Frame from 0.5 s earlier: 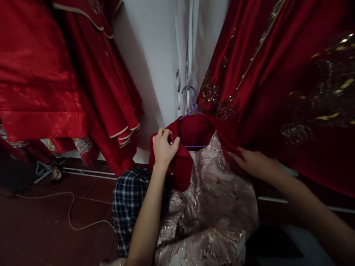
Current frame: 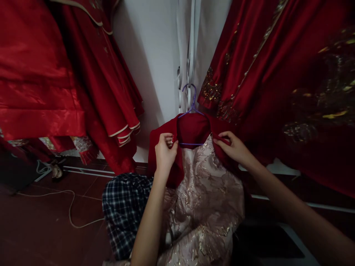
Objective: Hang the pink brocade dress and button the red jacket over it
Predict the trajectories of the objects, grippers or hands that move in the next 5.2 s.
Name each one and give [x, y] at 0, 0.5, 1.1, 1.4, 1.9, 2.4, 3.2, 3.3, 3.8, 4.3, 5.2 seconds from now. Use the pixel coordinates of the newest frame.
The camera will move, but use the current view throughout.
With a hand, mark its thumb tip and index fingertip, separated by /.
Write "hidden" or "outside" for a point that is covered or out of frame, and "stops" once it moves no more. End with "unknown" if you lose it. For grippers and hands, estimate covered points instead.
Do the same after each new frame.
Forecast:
red jacket with floral clasps: [191, 140] [193, 144] [192, 144] [192, 144] [194, 143] [192, 151] [192, 154] [191, 154] [191, 153] [190, 149] [190, 150]
left hand: [177, 141]/[174, 137] [189, 153]/[187, 150] [189, 152]/[192, 150] [193, 154]/[194, 151] [193, 153]/[193, 154] [194, 161]/[202, 166] [181, 156]/[199, 165] [185, 159]/[192, 162] [185, 161]/[183, 158] [182, 158]/[186, 154] [172, 158]/[166, 154]
right hand: [213, 138]/[217, 138] [199, 150]/[198, 142] [195, 150]/[195, 145] [197, 149]/[194, 143] [194, 151]/[192, 141] [210, 167]/[210, 164] [208, 164]/[200, 164] [203, 168]/[197, 165] [196, 172]/[198, 161] [185, 163]/[189, 157] [200, 157]/[200, 151]

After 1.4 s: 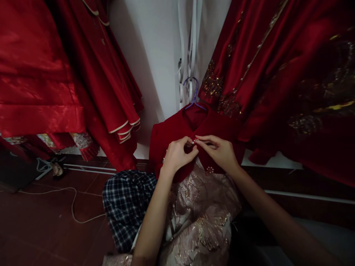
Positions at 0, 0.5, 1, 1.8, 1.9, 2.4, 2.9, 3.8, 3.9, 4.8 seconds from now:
red jacket with floral clasps: [194, 139] [196, 137] [194, 146] [194, 149] [193, 149] [193, 148] [192, 144] [192, 145] [192, 145] [193, 148]
left hand: [196, 148]/[196, 146] [196, 147]/[195, 149] [196, 156]/[204, 161] [183, 151]/[201, 160] [187, 154]/[195, 157] [187, 156]/[185, 154] [184, 153]/[188, 150] [174, 154]/[168, 150] [174, 154]/[168, 150] [174, 152]/[171, 149]
right hand: [200, 144]/[197, 137] [197, 146]/[194, 136] [212, 162]/[212, 159] [211, 158]/[202, 159] [206, 162]/[199, 160] [198, 167]/[199, 156] [187, 158]/[191, 152] [202, 152]/[202, 146] [204, 151]/[204, 144] [178, 152]/[178, 142]

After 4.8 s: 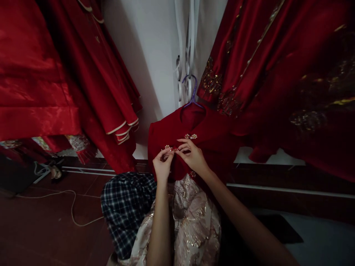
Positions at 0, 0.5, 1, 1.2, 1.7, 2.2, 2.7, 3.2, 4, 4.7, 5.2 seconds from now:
left hand: [174, 152]/[171, 149] [172, 153]/[170, 149] [171, 154]/[170, 150] [168, 157]/[169, 153] [170, 170]/[175, 165] [167, 170]/[170, 168] [172, 169]/[172, 166] [171, 170]/[173, 168] [173, 174]/[172, 170] [173, 177]/[173, 173] [174, 174]/[173, 173]
right hand: [178, 152]/[178, 142] [177, 151]/[177, 140] [177, 151]/[176, 143] [188, 164]/[182, 161] [192, 178]/[196, 175] [196, 169]/[202, 167] [176, 167]/[178, 163] [177, 167]/[175, 165] [185, 172]/[182, 170] [178, 173]/[180, 171] [178, 173]/[179, 170]

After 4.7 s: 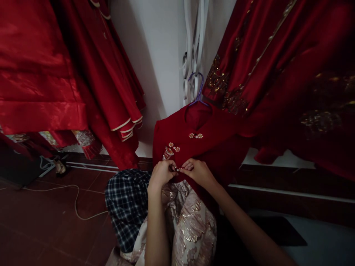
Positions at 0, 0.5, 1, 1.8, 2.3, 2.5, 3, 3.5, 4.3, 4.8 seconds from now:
left hand: [177, 175]/[177, 171] [178, 172]/[177, 170] [179, 172]/[177, 170] [177, 169]/[178, 170] [178, 160]/[177, 151] [173, 149]/[175, 147] [177, 149]/[177, 148] [190, 141]/[185, 135] [199, 135]/[198, 136] [192, 137]/[190, 136]
right hand: [182, 171]/[183, 169] [181, 171]/[183, 168] [182, 171]/[182, 168] [182, 170]/[182, 168] [186, 172]/[185, 169] [193, 174]/[191, 172] [192, 177]/[190, 174] [208, 186]/[203, 182] [211, 177]/[209, 178] [215, 159]/[207, 155]

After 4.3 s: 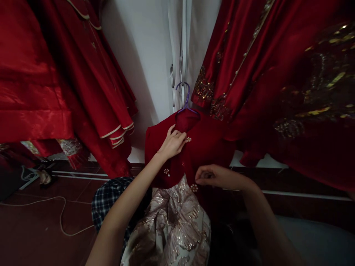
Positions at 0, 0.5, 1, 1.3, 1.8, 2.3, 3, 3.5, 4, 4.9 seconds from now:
pink brocade dress: [175, 225] [175, 225] [175, 225] [175, 225] [175, 225] [175, 225] [175, 225] [205, 207] [201, 204] [194, 209]
red jacket with floral clasps: [190, 154] [191, 150] [190, 143] [193, 136] [195, 133] [193, 128] [196, 130] [177, 151] [155, 174] [155, 174]
left hand: [187, 141]/[186, 142] [181, 143]/[179, 142] [172, 134]/[180, 123] [163, 133]/[165, 118] [162, 138]/[159, 126] [151, 136]/[154, 131] [151, 134]/[152, 131] unknown
right hand: [198, 183]/[197, 183] [200, 165]/[194, 161] [185, 134]/[204, 126] [197, 137]/[209, 124] [209, 125]/[216, 118] [226, 122]/[230, 125] unknown

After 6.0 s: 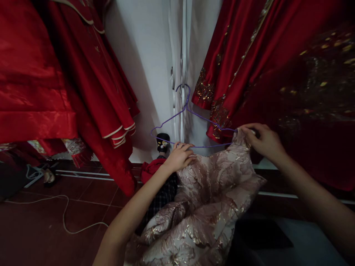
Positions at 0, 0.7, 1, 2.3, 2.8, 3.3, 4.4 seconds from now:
red jacket with floral clasps: [151, 170] [151, 170] [151, 170] [151, 170] [151, 170] [154, 173] [155, 153]
left hand: [195, 159]/[193, 157] [153, 144]/[154, 145] [151, 143]/[153, 144] [150, 144]/[151, 146] [160, 131]/[161, 132] [150, 164]/[148, 165] [169, 123]/[162, 125]
right hand: [244, 131]/[241, 129] [226, 122]/[225, 124] [227, 121]/[228, 123] [229, 119]/[231, 121] [228, 120]/[230, 123] [227, 120]/[226, 124] [231, 120]/[235, 123]

